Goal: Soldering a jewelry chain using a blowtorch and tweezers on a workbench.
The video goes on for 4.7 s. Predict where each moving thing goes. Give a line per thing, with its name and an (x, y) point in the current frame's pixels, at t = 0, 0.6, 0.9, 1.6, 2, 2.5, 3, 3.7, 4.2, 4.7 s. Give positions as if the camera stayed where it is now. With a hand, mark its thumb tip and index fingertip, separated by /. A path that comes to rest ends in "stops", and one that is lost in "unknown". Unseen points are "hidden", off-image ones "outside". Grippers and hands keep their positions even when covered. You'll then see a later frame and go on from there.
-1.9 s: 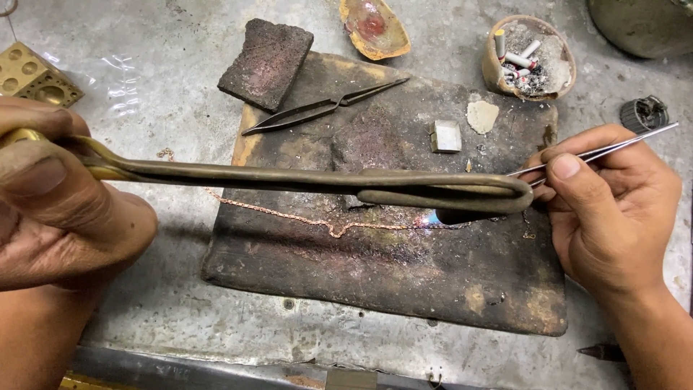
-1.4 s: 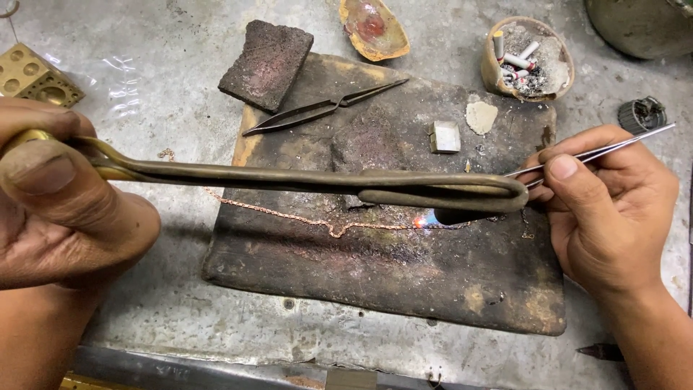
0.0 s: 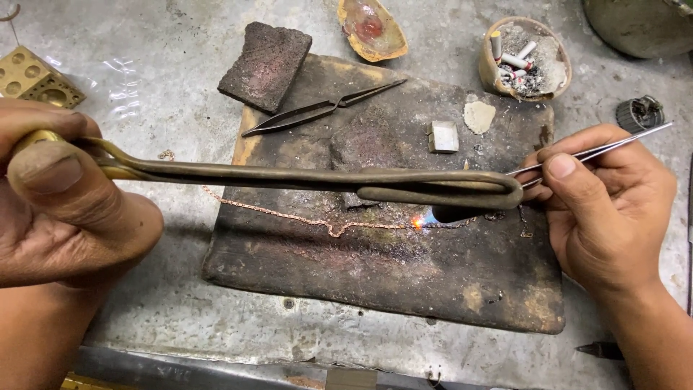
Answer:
left hand: (38, 152)/(82, 129) (44, 143)/(83, 130) (38, 145)/(84, 129) (42, 144)/(84, 127) (41, 146)/(83, 130) (44, 150)/(85, 132) (49, 143)/(85, 129) (41, 143)/(85, 131) (44, 140)/(82, 128) (47, 140)/(85, 128)

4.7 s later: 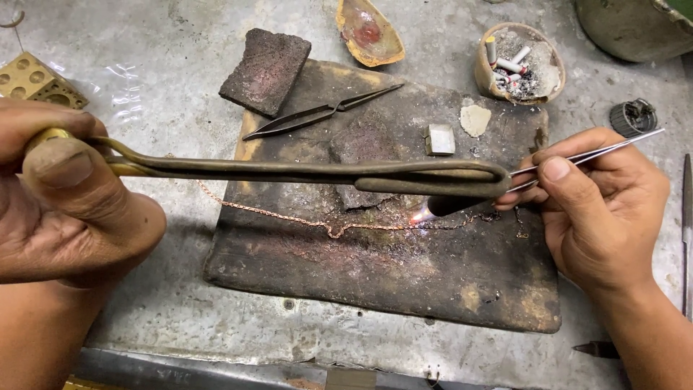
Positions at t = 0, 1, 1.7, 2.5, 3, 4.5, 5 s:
brass blowtorch with black nozzle: (286, 172) (289, 178) (291, 180) (253, 119) (280, 164) (284, 179) (285, 177)
long silver tweezers: (568, 160) (571, 161) (571, 160) (581, 140) (576, 177) (565, 177) (564, 177)
left hand: (57, 144)/(92, 133) (65, 149)/(90, 132) (62, 152)/(93, 133) outside/(41, 106) (31, 140)/(76, 126) (46, 153)/(83, 131) (53, 153)/(84, 134)
right hand: (547, 162)/(540, 163) (549, 161)/(541, 165) (552, 163)/(545, 167) (616, 151)/(625, 130) (586, 172)/(602, 158) (560, 168)/(576, 161) (559, 167)/(575, 160)

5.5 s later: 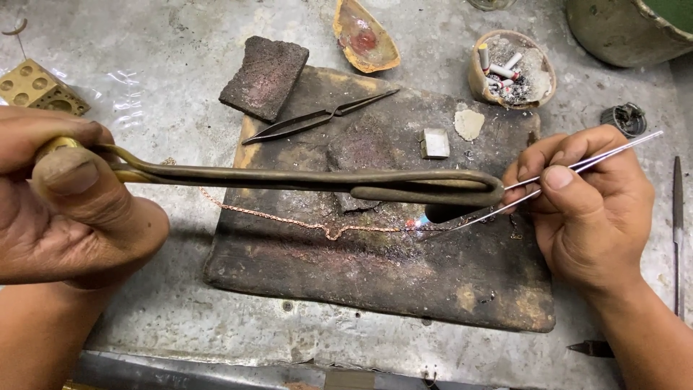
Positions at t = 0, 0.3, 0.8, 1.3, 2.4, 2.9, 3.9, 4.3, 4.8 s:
brass blowtorch with black nozzle: (284, 180) (282, 179) (281, 179) (281, 178) (262, 141) (261, 139) (257, 137) (256, 138) (248, 129)
long silver tweezers: (554, 179) (554, 179) (553, 180) (554, 178) (534, 165) (527, 166) (524, 159) (528, 159) (553, 146)
left hand: (64, 153)/(90, 137) (68, 154)/(90, 138) (66, 153)/(89, 136) (74, 152)/(87, 135) (18, 117)/(45, 121) (29, 118)/(42, 115) (35, 117)/(50, 116) (34, 115)/(49, 117) (2, 111)/(21, 102)
right hand: (550, 169)/(565, 163) (550, 170)/(565, 163) (548, 171)/(564, 164) (548, 171)/(564, 165) (555, 168)/(573, 152) (548, 169)/(568, 151) (545, 164)/(559, 142) (553, 163)/(566, 146) (595, 134)/(599, 132)

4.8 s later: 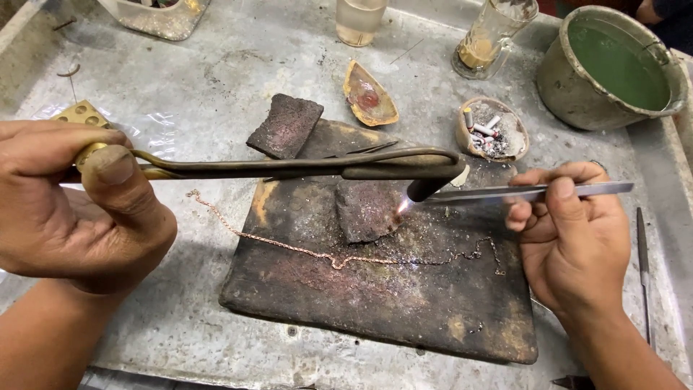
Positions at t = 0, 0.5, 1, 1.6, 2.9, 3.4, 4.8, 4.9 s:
brass blowtorch with black nozzle: (280, 168) (286, 176) (290, 181) (289, 177) (287, 171) (290, 173) (260, 166) (262, 168)
long silver tweezers: (525, 193) (517, 201) (508, 202) (503, 201) (501, 198) stops
left hand: (111, 148)/(112, 140) (119, 154)/(118, 146) (130, 159)/(125, 152) (132, 155)/(137, 153) (125, 155)/(130, 149) (135, 153)/(144, 155) (107, 145)/(105, 160) (110, 146)/(106, 162)
right hand: (556, 185)/(560, 183) (532, 186)/(528, 196) (518, 186)/(513, 195) (511, 184)/(518, 197) (512, 181)/(516, 200) (510, 178)/(511, 197) stops

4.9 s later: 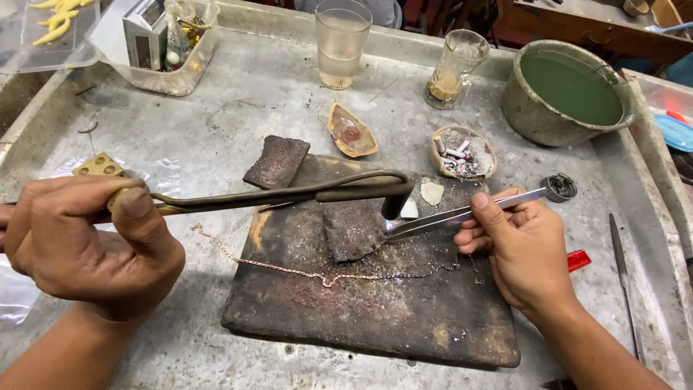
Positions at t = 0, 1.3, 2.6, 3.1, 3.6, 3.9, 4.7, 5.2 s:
brass blowtorch with black nozzle: (254, 198) (251, 195) (254, 192) (253, 180) (239, 136) (251, 168) (287, 223) (290, 222)
long silver tweezers: (468, 213) (505, 221) (521, 221) (511, 209) (531, 196) (488, 219) (481, 214) (481, 215)
left hand: (131, 188)/(126, 201) (125, 184)/(131, 187) (135, 186)/(139, 193) (133, 175)/(141, 201) (92, 130)/(102, 152) (125, 152)/(127, 172) (170, 190)/(173, 220) (176, 191)/(179, 217)
right hand: (476, 197)/(478, 211) (503, 210)/(516, 215) (519, 211)/(526, 217) (505, 202)/(519, 195) (535, 187)/(535, 187) (488, 208)/(491, 212) (473, 211)/(475, 215) (472, 210)/(474, 216)

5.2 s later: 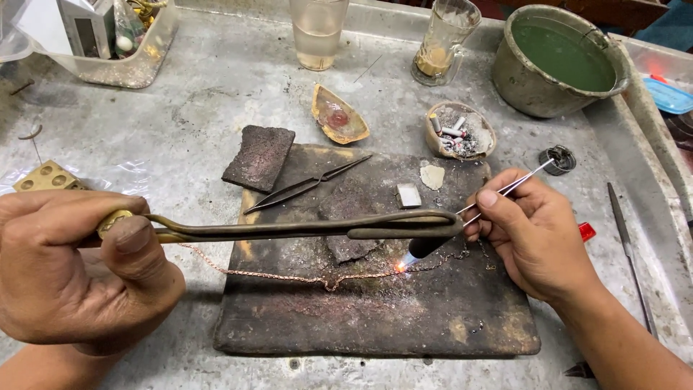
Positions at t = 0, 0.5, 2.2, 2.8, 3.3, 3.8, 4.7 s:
brass blowtorch with black nozzle: (284, 230) (276, 230) (274, 245) stops
left hand: (133, 209)/(145, 237) (120, 212)/(127, 204) (92, 245)/(108, 244) (99, 246)/(102, 257) (99, 247)/(103, 252) (98, 244)/(109, 239) (96, 247)/(105, 243)

